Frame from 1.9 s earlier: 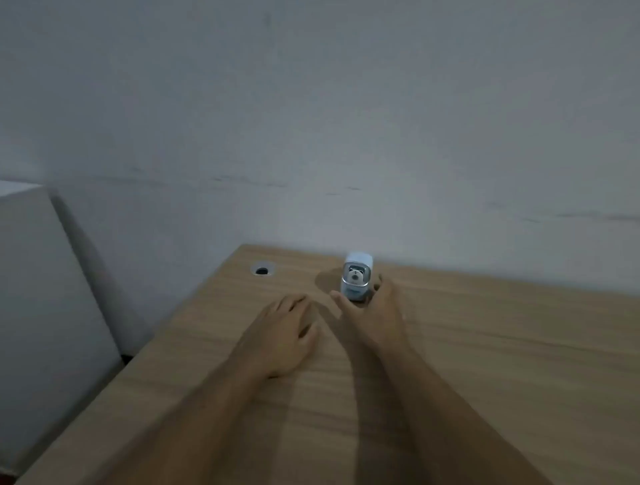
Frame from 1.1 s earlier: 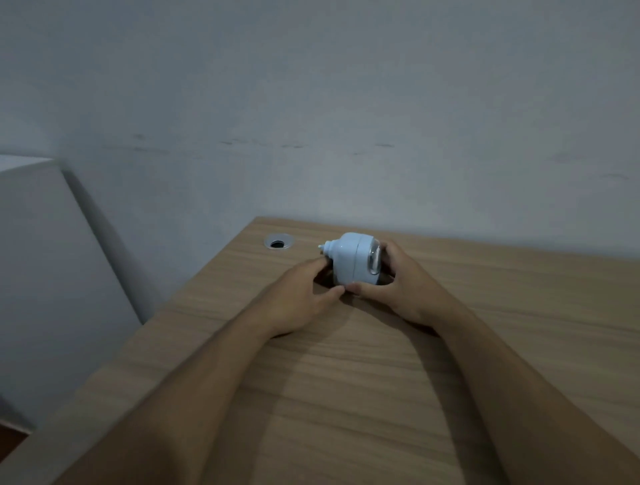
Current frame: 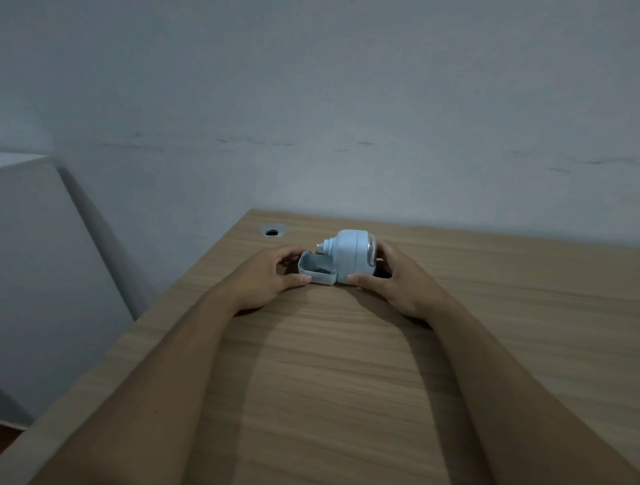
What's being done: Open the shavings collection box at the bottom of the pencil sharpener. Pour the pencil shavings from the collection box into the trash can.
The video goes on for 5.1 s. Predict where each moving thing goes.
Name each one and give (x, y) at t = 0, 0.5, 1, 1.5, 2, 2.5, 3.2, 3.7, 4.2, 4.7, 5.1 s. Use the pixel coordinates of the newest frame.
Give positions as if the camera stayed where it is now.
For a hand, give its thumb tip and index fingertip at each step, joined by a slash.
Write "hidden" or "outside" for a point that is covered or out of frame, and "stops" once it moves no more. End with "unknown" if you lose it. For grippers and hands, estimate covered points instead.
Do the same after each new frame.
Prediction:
light blue pencil sharpener: (354, 255) (365, 268) (365, 306) (366, 304) (372, 305) (385, 300) stops
translucent blue shavings collection box: (317, 268) (318, 288) (307, 339) (303, 347) (252, 360) outside outside outside outside outside outside
left hand: (307, 279)/(313, 253) (305, 303)/(307, 269) (299, 364)/(296, 311) (293, 368)/(286, 312) (228, 397)/(234, 340) outside outside outside outside outside outside
right hand: (350, 278)/(355, 239) (362, 299)/(368, 260) (358, 372)/(366, 313) (349, 381)/(368, 312) (353, 367)/(386, 299) outside/(46, 313) outside outside outside outside outside

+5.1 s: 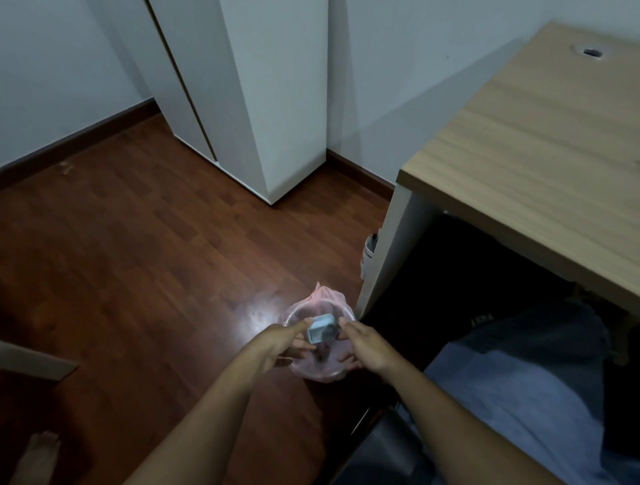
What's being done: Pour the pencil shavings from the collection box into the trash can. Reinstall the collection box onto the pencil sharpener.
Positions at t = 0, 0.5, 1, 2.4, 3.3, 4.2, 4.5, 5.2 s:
translucent blue shavings collection box: (322, 329) (312, 255) (318, 116) outside outside hidden hidden hidden
left hand: (314, 317)/(313, 337) (297, 272)/(302, 243) (302, 134)/(311, 94) outside outside outside outside outside
right hand: (340, 320)/(331, 331) (323, 275)/(329, 247) (333, 134)/(346, 97) outside outside outside outside outside

